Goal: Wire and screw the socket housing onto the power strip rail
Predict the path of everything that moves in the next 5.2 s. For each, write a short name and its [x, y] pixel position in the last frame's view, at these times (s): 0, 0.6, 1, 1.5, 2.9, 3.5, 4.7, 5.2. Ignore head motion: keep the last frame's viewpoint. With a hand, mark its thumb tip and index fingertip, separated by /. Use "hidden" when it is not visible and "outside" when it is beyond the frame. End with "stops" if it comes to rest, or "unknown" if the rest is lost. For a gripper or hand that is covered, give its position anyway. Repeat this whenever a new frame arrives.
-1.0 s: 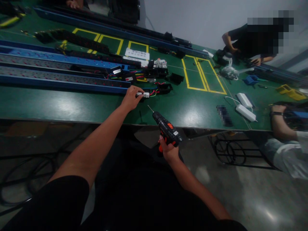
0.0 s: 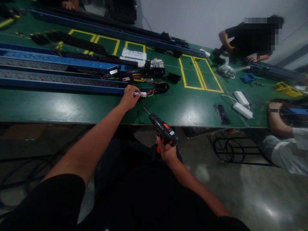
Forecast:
black and orange cordless drill: [164, 126] [166, 123] [158, 117] [155, 116] [145, 114] [147, 114] stops

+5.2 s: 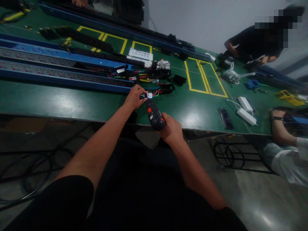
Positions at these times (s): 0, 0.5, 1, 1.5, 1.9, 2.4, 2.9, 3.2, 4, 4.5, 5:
black and orange cordless drill: [154, 115] [151, 118] [152, 119] [152, 118] [167, 130] [174, 135] [175, 137] [178, 138] [182, 137] [180, 137] [178, 139]
left hand: [146, 98]/[147, 93] [147, 98]/[147, 93] [147, 98]/[147, 94] [146, 99]/[147, 93] [135, 97]/[135, 91] [118, 95]/[119, 93] [123, 93]/[121, 94] [127, 92]/[126, 94] [149, 105]/[145, 108] [149, 106]/[146, 109] [148, 105]/[147, 111]
right hand: [159, 123]/[159, 119] [158, 122]/[157, 120] [159, 123]/[158, 120] [159, 125]/[157, 118] [168, 140]/[167, 129] [169, 143]/[171, 138] [171, 145]/[172, 142] [172, 144]/[172, 144] [172, 145]/[172, 145] [172, 145]/[170, 144] [169, 146]/[170, 146]

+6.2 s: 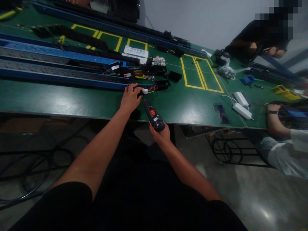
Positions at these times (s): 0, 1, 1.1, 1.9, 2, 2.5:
black and orange cordless drill: [154, 116] [149, 115] [147, 116] stops
right hand: [151, 125]/[152, 122] [150, 125]/[151, 116] [151, 123]/[150, 116] [152, 121]/[152, 119] stops

